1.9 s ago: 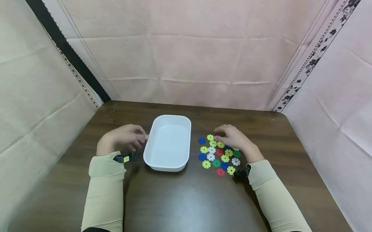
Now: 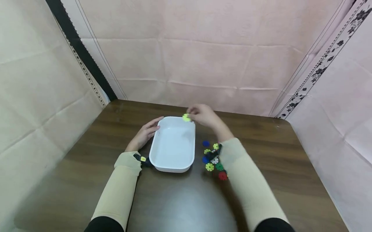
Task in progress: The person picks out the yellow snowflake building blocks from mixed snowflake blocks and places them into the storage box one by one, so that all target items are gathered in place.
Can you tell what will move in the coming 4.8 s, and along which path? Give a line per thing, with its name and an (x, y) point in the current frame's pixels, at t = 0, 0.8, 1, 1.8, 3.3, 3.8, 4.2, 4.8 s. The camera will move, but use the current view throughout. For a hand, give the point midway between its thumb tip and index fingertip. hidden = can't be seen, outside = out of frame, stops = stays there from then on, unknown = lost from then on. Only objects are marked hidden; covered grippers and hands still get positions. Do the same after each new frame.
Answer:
yellow snowflake block: (186, 117) (170, 136) stops
yellow snowflake block: hidden (237, 146) (237, 146) (237, 146) (240, 141) (240, 139) (234, 135) (187, 122)
right hand: (187, 117) (166, 128) (164, 121) (225, 127) (238, 140) (239, 138) (234, 133) (186, 120)

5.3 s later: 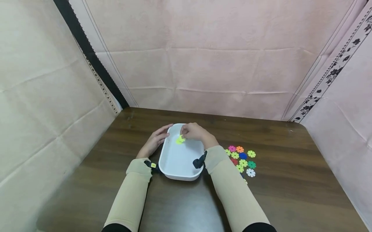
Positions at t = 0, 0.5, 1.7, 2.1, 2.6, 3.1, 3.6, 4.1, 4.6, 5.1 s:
right hand: (180, 136) (183, 138) (180, 128) (191, 128) (205, 132) (237, 140) (248, 151) (248, 151) (250, 149) (250, 148)

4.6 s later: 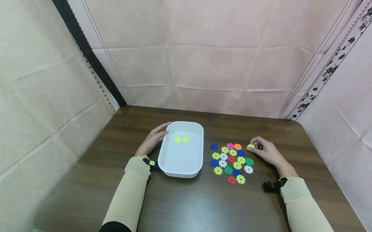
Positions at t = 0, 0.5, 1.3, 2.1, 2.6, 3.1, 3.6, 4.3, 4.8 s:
yellow snowflake block: (251, 146) (251, 146) (251, 148) (251, 147) (226, 141) (194, 138) stops
yellow snowflake block: (225, 150) (225, 150) (225, 150) (225, 150) (225, 150) (225, 150) (225, 150) (227, 148) (215, 136)
right hand: (248, 146) (248, 145) (248, 145) (248, 144) (222, 138) (189, 135) (217, 140) (226, 149) (213, 134)

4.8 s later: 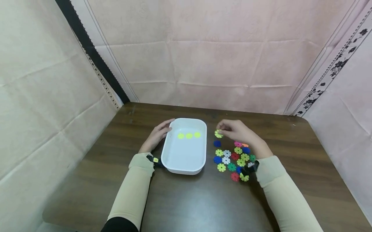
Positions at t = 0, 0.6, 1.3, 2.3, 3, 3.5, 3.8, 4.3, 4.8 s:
yellow snowflake block: (219, 133) (181, 144) (178, 142) stops
yellow snowflake block: (219, 153) hidden hidden (219, 151) (219, 150) (219, 150) (219, 148) (219, 146) (216, 144)
right hand: (216, 131) (178, 141) (179, 131) (216, 150) (216, 151) (217, 150) (216, 150) (216, 147) (215, 143)

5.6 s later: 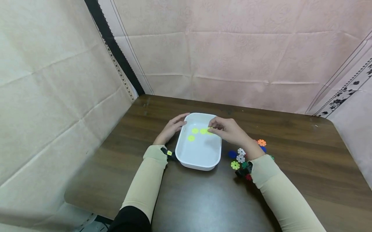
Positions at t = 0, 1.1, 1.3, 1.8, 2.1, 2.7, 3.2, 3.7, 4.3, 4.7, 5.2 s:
yellow snowflake block: (209, 131) (198, 142) stops
right hand: (207, 130) (195, 137) (195, 135) (197, 129) (200, 128) (221, 129) (235, 135) (229, 143) (228, 146) stops

